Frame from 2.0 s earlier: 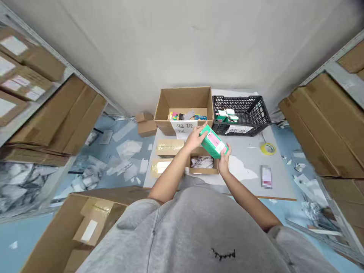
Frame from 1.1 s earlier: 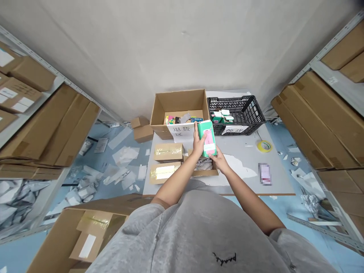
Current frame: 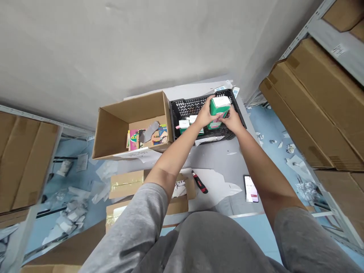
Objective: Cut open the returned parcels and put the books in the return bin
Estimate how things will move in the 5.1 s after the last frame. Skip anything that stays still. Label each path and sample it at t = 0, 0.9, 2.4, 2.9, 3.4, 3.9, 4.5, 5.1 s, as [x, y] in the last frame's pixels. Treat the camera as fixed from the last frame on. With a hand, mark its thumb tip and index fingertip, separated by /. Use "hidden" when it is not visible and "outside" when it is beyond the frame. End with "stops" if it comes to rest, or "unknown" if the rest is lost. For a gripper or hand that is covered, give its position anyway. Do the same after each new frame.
green and white product box: [220, 107] [212, 123] [208, 123] stops
opened small carton with packing paper: [180, 191] [180, 191] [180, 191] [173, 191] [170, 196] [184, 208] [276, 178] hidden
taped cardboard parcel with white label: [117, 215] [117, 215] [117, 215] [117, 215] [117, 215] [117, 215] [117, 215] [132, 213]
left hand: [222, 115]/[213, 96] [210, 130]/[208, 118] [186, 148]/[187, 140] [158, 201]/[154, 193] [152, 208]/[147, 194] [170, 197]/[169, 194] [174, 191]/[177, 181] [109, 217]/[101, 216]
right hand: [217, 118]/[224, 102] [215, 128]/[211, 116] [208, 142]/[202, 138] [186, 193]/[189, 185] [185, 197]/[188, 193] [202, 212]/[205, 207] [204, 198]/[207, 186] unknown

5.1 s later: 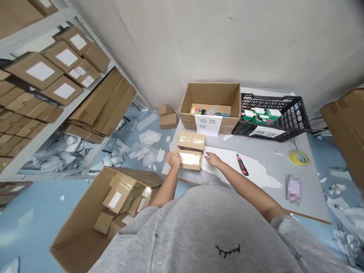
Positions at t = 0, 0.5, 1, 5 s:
taped cardboard parcel with white label: [189, 160] [203, 158] [223, 154] [220, 156]
left hand: [178, 154]/[171, 151] [195, 160]/[188, 158] [215, 156]/[208, 151] [211, 155]/[205, 155]

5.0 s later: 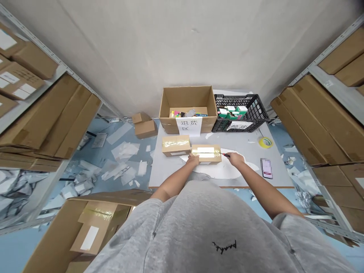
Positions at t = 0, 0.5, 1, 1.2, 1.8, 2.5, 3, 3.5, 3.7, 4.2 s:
red and black utility knife: [227, 155] [235, 152] [224, 157] [224, 156] [225, 157] [221, 160] [220, 160] [220, 158] [220, 159] [227, 159]
left hand: [198, 155]/[193, 156] [198, 156]/[193, 157] [206, 155]/[201, 154] [216, 154]/[212, 145] [217, 152]/[214, 144] [218, 153]/[216, 145] [217, 151]/[215, 145] [217, 151]/[215, 147] [217, 150]/[215, 148] [218, 156]/[218, 147]
right hand: [228, 157]/[225, 156] [235, 155]/[233, 154] [220, 156]/[223, 154] [219, 157]/[223, 154] [222, 154]/[224, 154] [221, 155]/[220, 157] [220, 153]/[219, 155] [220, 152]/[219, 154] [220, 152]/[219, 155] [224, 154]/[224, 156]

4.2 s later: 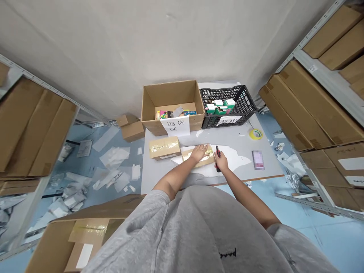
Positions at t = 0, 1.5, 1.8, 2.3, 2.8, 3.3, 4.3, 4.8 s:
left hand: [209, 155]/[208, 146] [213, 158]/[208, 154] [213, 159]/[209, 156] [212, 155]/[210, 154] [211, 155]/[210, 154] [211, 154]/[210, 154] [209, 154]/[198, 142] [202, 149]/[192, 141]
right hand: [214, 152]/[215, 155] [217, 159]/[215, 153] [216, 158]/[214, 153] [216, 158]/[215, 153] [216, 158]/[215, 153] [215, 158]/[213, 153] [214, 153]/[216, 148] [206, 166]/[214, 158]

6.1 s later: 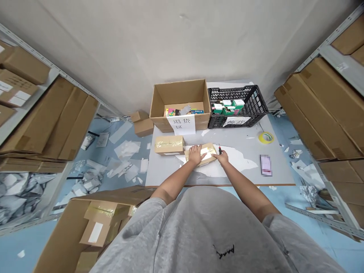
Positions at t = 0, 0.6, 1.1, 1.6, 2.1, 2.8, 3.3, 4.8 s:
red and black utility knife: [220, 152] [223, 156] [216, 157] [215, 154] [214, 156] [219, 148] [218, 149] [223, 164]
left hand: [206, 154]/[201, 145] [211, 151]/[212, 143] [211, 151]/[211, 143] [211, 149]/[210, 142] [213, 149]/[211, 143] [213, 158]/[212, 148] [216, 164]/[211, 153] [215, 157]/[212, 155]
right hand: [212, 155]/[219, 151] [220, 152]/[223, 152] [216, 152]/[216, 154] [215, 150]/[214, 152] [215, 150]/[215, 152] [213, 149]/[218, 148] [210, 151]/[216, 149] [220, 159]/[219, 155]

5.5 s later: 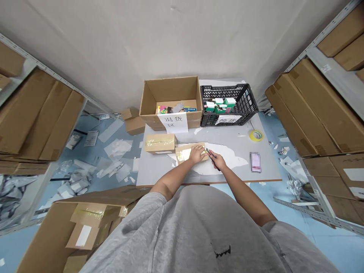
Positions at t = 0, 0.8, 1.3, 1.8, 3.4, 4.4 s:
left hand: [207, 154]/[205, 152] [206, 154]/[204, 150] [188, 160]/[185, 150] [178, 154]/[177, 152] [186, 153]/[182, 153] [187, 165]/[184, 156]
right hand: [211, 155]/[210, 151] [211, 160]/[210, 154] [213, 160]/[217, 151] [201, 147]/[204, 143] [204, 152]/[207, 149] [204, 154]/[203, 155]

